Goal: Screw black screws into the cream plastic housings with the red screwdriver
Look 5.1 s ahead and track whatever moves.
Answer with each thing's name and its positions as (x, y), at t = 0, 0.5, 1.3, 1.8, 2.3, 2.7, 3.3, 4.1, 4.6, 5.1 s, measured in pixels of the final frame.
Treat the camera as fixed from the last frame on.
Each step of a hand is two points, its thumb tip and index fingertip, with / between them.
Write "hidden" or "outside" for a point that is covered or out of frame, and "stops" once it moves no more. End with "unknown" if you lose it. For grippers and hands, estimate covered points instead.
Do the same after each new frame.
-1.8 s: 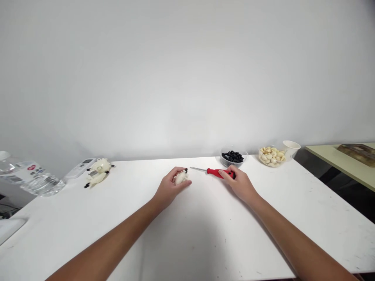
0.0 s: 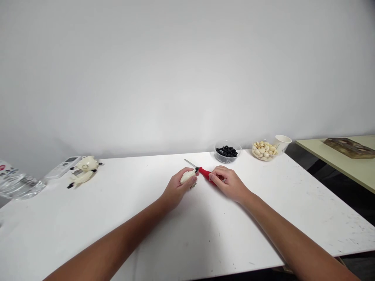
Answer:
red-handled screwdriver: (204, 173) (204, 172) (205, 170) (205, 170) (205, 170) (205, 172) (204, 175) (204, 175) (205, 171) (243, 147)
cream plastic housing: (188, 178) (189, 173) (198, 182) (202, 183) (188, 177) stops
left hand: (197, 175)/(197, 174) (193, 173)/(191, 166) (205, 192)/(205, 174) (204, 191)/(207, 174) (184, 166)/(194, 174) (184, 165)/(196, 169) (187, 170)/(194, 178) (188, 170)/(193, 180) (188, 168)/(196, 175) (188, 169)/(196, 175)
right hand: (211, 174)/(215, 184) (212, 173)/(214, 181) (200, 188)/(205, 189) (209, 176)/(209, 188) (209, 182)/(213, 172) (210, 177)/(213, 175) (227, 152)/(230, 152) (219, 167)/(221, 171) (211, 179)/(209, 172) (250, 147)/(250, 143)

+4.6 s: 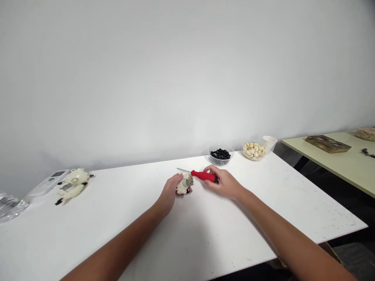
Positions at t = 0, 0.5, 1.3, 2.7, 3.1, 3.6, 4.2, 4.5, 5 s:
red-handled screwdriver: (200, 175) (234, 149) (243, 149) hidden (236, 159) (227, 159) stops
cream plastic housing: (185, 184) (185, 183) (184, 181) (197, 200) stops
small black screw: hidden (208, 176) (208, 176) (208, 176) (209, 176) (194, 174) stops
left hand: (183, 173)/(191, 180) (184, 174)/(192, 179) (181, 172)/(190, 175) (193, 177)/(195, 179) (209, 178)/(211, 175) (193, 171)/(197, 177) stops
right hand: (207, 182)/(205, 176) (240, 149)/(240, 145) (253, 144)/(251, 149) unknown

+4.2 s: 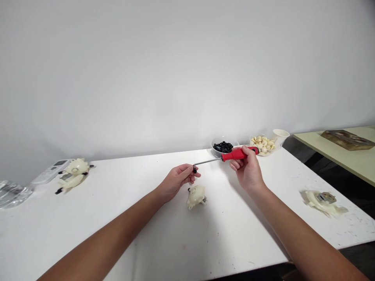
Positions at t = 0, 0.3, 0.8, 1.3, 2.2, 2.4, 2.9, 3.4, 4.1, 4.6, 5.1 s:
red-handled screwdriver: (230, 156) (229, 156) (229, 156) (226, 157) (228, 160) (227, 161) stops
small black screw: (195, 169) (194, 169) (193, 170) (193, 168) (186, 178) (185, 181) (185, 182) (185, 182) (186, 184) stops
left hand: (193, 166)/(197, 172) (192, 166)/(197, 172) (191, 166)/(196, 171) (190, 164)/(195, 169) (190, 174)/(188, 181) (191, 177)/(188, 184) (191, 179)/(188, 185) (192, 179)/(188, 185) (192, 181)/(189, 187) stops
right hand: (243, 146)/(236, 152) (243, 146)/(235, 151) (243, 146)/(235, 151) (241, 148)/(234, 152) (240, 147)/(233, 153) (238, 149)/(231, 154) (238, 149)/(231, 154) (237, 149)/(231, 155) (239, 154)/(233, 156) stops

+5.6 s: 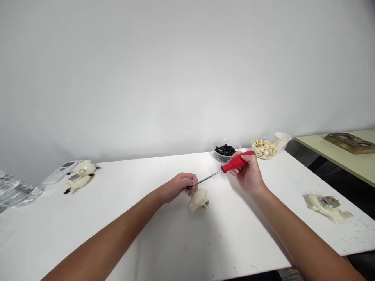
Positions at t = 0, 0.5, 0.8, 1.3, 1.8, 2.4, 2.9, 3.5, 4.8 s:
red-handled screwdriver: (229, 165) (229, 165) (229, 165) (233, 163) (232, 164) (230, 164) (229, 160) (232, 158) (231, 157)
small black screw: (190, 187) (190, 187) (191, 187) hidden hidden hidden hidden (195, 180) (194, 175)
left hand: (195, 185)/(192, 190) (195, 185)/(192, 189) (196, 185)/(193, 189) (198, 184)/(197, 187) (198, 186)/(196, 188) (198, 185)/(195, 187) (199, 185)/(196, 187) (197, 177)/(198, 182) (194, 169)/(196, 175)
right hand: (241, 156)/(235, 159) (241, 156)/(235, 159) (240, 155)/(235, 159) (245, 153)/(241, 158) (244, 154)/(240, 157) (243, 156)/(241, 155) (240, 152)/(235, 154) (242, 149)/(238, 158) (245, 148)/(239, 157)

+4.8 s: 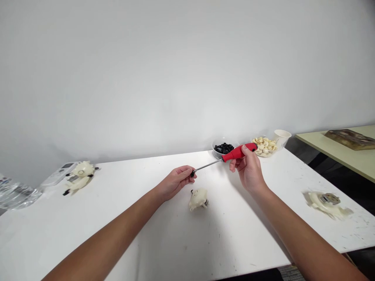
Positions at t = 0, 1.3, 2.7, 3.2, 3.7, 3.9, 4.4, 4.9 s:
right hand: (243, 146)/(238, 155) (260, 143)/(235, 151) (256, 146)/(244, 139) (252, 145)/(242, 147) (250, 143)/(239, 148) (259, 145)/(241, 140) (254, 143)/(240, 143) (249, 144)/(243, 153)

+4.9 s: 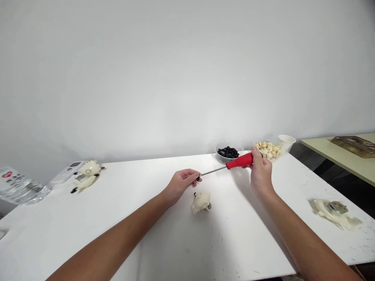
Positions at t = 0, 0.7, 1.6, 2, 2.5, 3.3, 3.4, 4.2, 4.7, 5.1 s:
red-handled screwdriver: (234, 163) (234, 163) (231, 162) (230, 162) (231, 163) (229, 162) (228, 162) (223, 163) stops
small black screw: (199, 178) (198, 177) (197, 176) (196, 176) (197, 177) (194, 173) (194, 173) (190, 168) stops
left hand: (199, 173)/(200, 177) (199, 173)/(200, 176) (198, 171)/(199, 174) (198, 171)/(198, 175) (198, 172)/(198, 175) (194, 169)/(196, 170) (192, 168)/(196, 170) (190, 169)/(192, 166) stops
right hand: (253, 148)/(247, 157) (254, 148)/(245, 157) (254, 151)/(240, 151) (247, 148)/(246, 163) (243, 151)/(247, 163) (241, 152)/(237, 163) (241, 152)/(239, 163) (233, 155)/(240, 173) (233, 155)/(239, 168) (235, 154)/(237, 161)

